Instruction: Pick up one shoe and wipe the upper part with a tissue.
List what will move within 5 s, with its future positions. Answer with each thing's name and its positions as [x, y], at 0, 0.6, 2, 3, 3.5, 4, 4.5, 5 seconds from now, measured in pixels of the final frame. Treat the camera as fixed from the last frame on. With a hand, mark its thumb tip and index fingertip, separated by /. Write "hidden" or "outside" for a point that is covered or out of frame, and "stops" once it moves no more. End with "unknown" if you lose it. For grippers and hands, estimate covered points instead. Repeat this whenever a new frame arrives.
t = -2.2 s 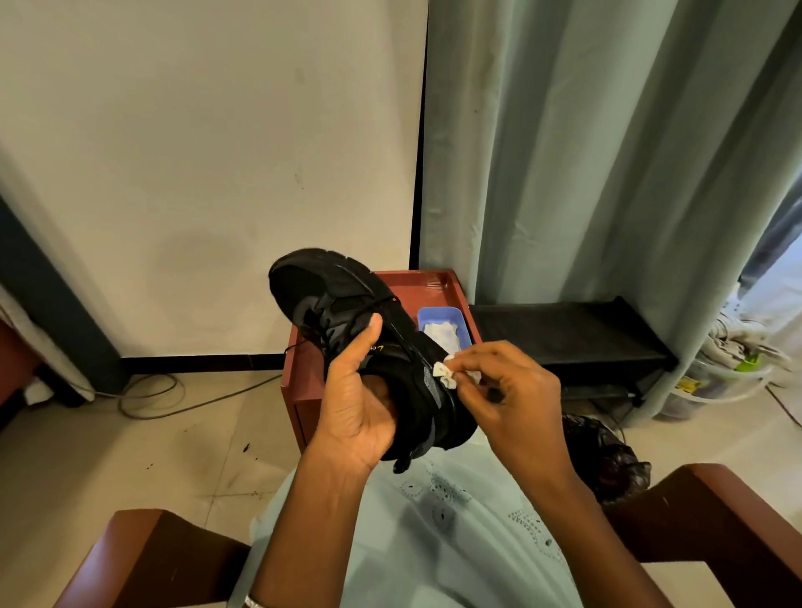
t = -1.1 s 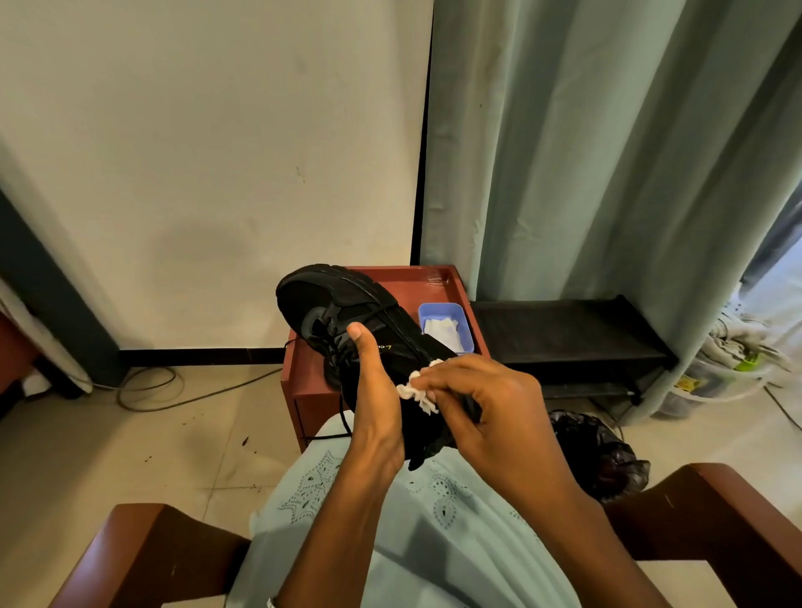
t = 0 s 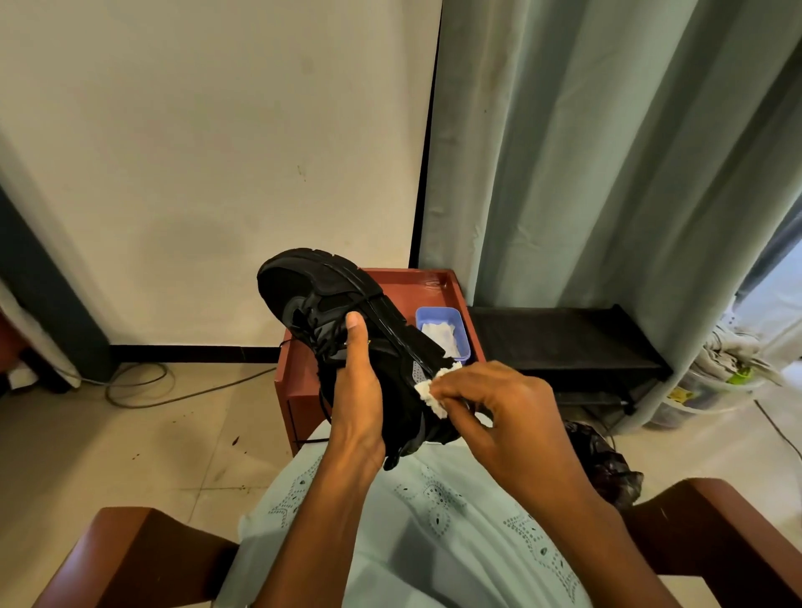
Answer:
black sneaker: [357, 338] [358, 336] [356, 338] [349, 350] [334, 345] [343, 347] stops
crumpled white tissue: [432, 392] [432, 401] [441, 377] [427, 347] [397, 376] [388, 390] [392, 405] [392, 406]
left hand: [364, 313]/[392, 329] [365, 311]/[383, 323] [355, 311]/[378, 321] [362, 305]/[405, 327] [305, 319]/[349, 316] [314, 322]/[379, 313] [298, 321]/[338, 321] [307, 318]/[387, 319]
right hand: [446, 396]/[430, 389] [451, 404]/[436, 397] [454, 378]/[439, 367] [447, 351]/[438, 338] [422, 385]/[394, 369] [407, 418]/[386, 393] [389, 405]/[389, 384] [391, 402]/[392, 394]

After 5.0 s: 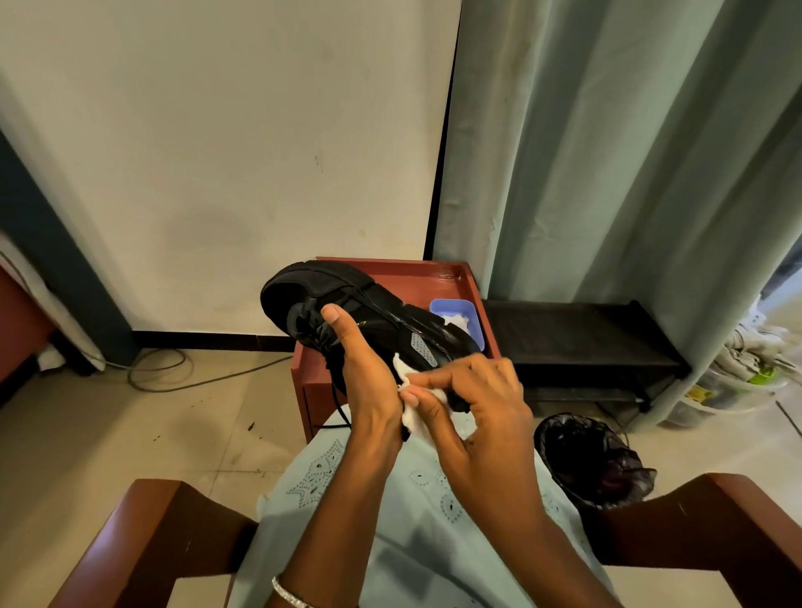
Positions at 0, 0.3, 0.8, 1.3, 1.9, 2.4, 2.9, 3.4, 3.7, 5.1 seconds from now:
black sneaker: [363, 336] [363, 338] [360, 334] [364, 331] [382, 333] [388, 336] [374, 341] [359, 351] [351, 346] [349, 350]
crumpled white tissue: [412, 391] [418, 362] [441, 377] [442, 368] [465, 351] [454, 332] [472, 374] [445, 332] [426, 342] [413, 362]
left hand: [331, 303]/[408, 306] [339, 296]/[401, 301] [379, 285]/[398, 325] [378, 287]/[397, 324] [380, 298]/[406, 337] [400, 300]/[434, 323] [376, 295]/[401, 311] [366, 291]/[405, 313] [361, 297]/[412, 319] [361, 319]/[425, 359]
right hand: [412, 388]/[412, 380] [424, 351]/[423, 350] [456, 374]/[448, 364] [460, 363]/[447, 354] [478, 346]/[466, 344] [470, 325]/[456, 322] [487, 372]/[479, 367] [467, 332]/[454, 324] [443, 336]/[430, 333] [415, 365]/[416, 363]

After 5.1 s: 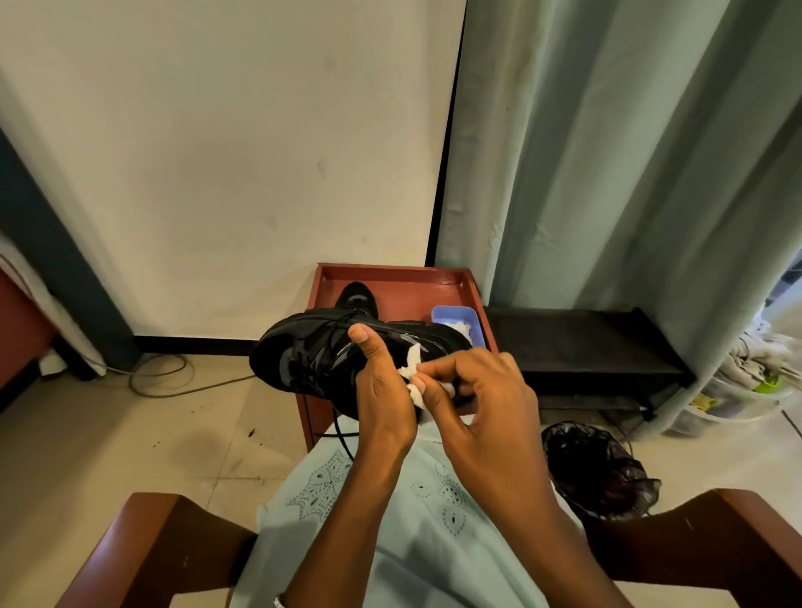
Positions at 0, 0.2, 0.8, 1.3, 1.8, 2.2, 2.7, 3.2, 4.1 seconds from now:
black sneaker: [351, 361] [356, 361] [361, 362] [375, 356] [369, 357] [369, 363] [363, 359] [370, 358] [360, 368]
crumpled white tissue: [415, 374] [418, 358] [443, 349] [472, 366] [471, 363] [462, 352] [439, 350] [434, 344] [465, 340]
left hand: [363, 330]/[428, 369] [376, 331]/[441, 370] [375, 319]/[412, 356] [384, 318]/[403, 354] [366, 317]/[400, 310] [362, 313]/[384, 316] [376, 319]/[396, 357] [392, 322]/[420, 362] [408, 306]/[456, 321]
right hand: [417, 376]/[418, 375] [426, 347]/[422, 350] [452, 337]/[445, 341] [487, 365]/[478, 363] [487, 365]/[481, 359] [478, 347]/[466, 343] [448, 347]/[434, 338] [442, 331]/[429, 327] [477, 340]/[466, 326]

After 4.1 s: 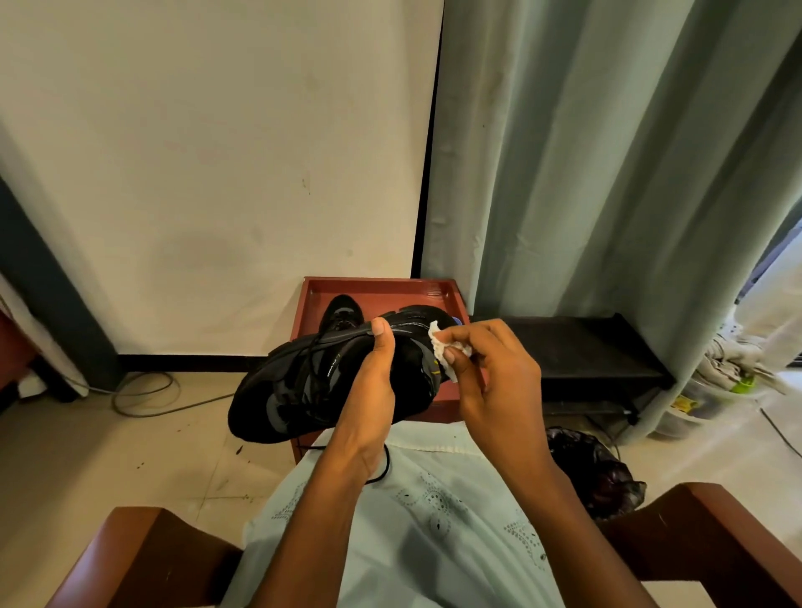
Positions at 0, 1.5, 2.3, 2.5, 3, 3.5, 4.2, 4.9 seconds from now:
black sneaker: [341, 377] [329, 391] [347, 385] [347, 382] [338, 385] [340, 376] [342, 374] [347, 369]
crumpled white tissue: [442, 347] [419, 357] [435, 352] [420, 353] [405, 350] [430, 362] [436, 363] [447, 380]
left hand: [386, 316]/[433, 330] [382, 315]/[450, 334] [377, 309]/[441, 329] [372, 311]/[441, 333] [376, 307]/[426, 327] [386, 313]/[415, 323] [391, 330]/[416, 323] [378, 316]/[387, 317]
right hand: [454, 347]/[442, 333] [440, 354]/[429, 330] [445, 348]/[437, 336] [430, 344]/[418, 332] [415, 341]/[406, 330] [444, 361]/[436, 345] [448, 363]/[443, 345] [467, 376]/[458, 366]

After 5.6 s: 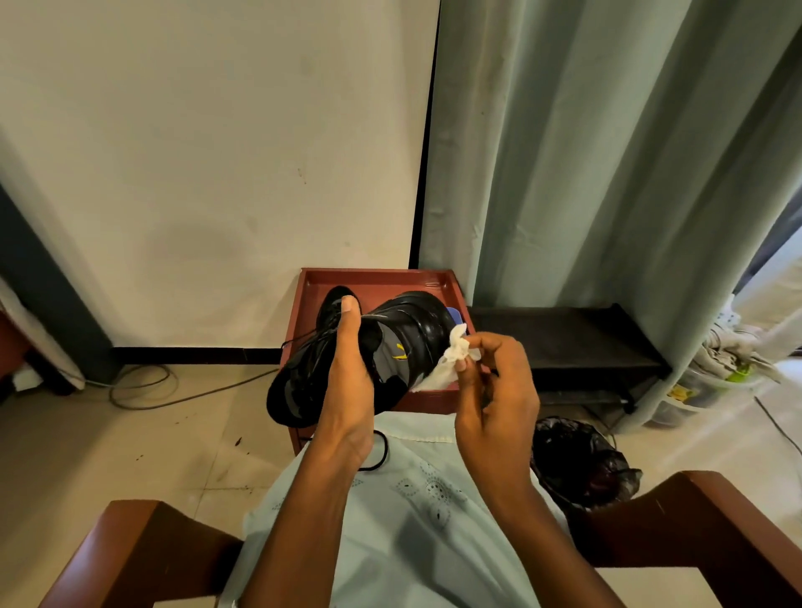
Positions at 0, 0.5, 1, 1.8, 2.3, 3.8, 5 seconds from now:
black sneaker: [358, 359] [372, 334] [378, 340] [406, 339] [415, 335] [405, 325] [400, 351]
crumpled white tissue: [454, 352] [414, 319] [405, 284] [428, 329] [414, 335] [408, 374] [400, 329]
left hand: [359, 292]/[397, 311] [349, 267]/[415, 283] [369, 260]/[444, 276] [353, 261]/[442, 283] [359, 252]/[446, 278] [290, 271]/[363, 250] [312, 286]/[364, 275]
right hand: [464, 355]/[462, 343] [429, 336]/[426, 323] [430, 288]/[422, 276] [456, 349]/[446, 326] [451, 338]/[431, 325] [435, 369]/[421, 355] [422, 331]/[412, 314]

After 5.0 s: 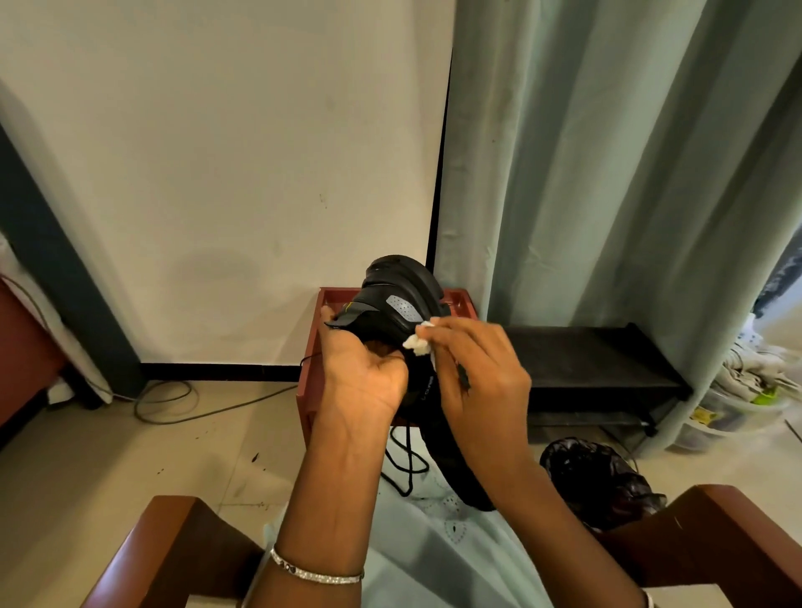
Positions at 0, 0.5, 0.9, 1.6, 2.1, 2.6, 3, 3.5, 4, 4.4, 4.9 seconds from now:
black sneaker: [417, 364] [426, 366] [432, 367] [419, 352] [413, 363] [420, 363] [431, 366] [438, 376] [425, 376] [428, 373] [424, 367]
crumpled white tissue: [419, 341] [443, 356] [413, 290] [442, 303] [456, 340] [466, 341] [467, 302] [471, 321] [454, 369] [430, 318] [437, 331]
left hand: [337, 302]/[384, 292] [346, 295]/[391, 286] [382, 290]/[430, 285] [413, 286]/[458, 295] [397, 293]/[442, 305] [379, 290]/[427, 303] [388, 291]/[439, 298] [379, 300]/[429, 302] [345, 304]/[386, 294] [353, 306]/[400, 295] [350, 307]/[392, 295]
right hand: [439, 343]/[430, 328] [459, 356]/[453, 344] [433, 283]/[421, 270] [460, 304]/[453, 285] [481, 335]/[470, 319] [493, 348]/[484, 325] [494, 297]/[483, 276] [496, 318]/[488, 297] [471, 367]/[465, 349] [458, 314]/[449, 298] [456, 330]/[454, 314]

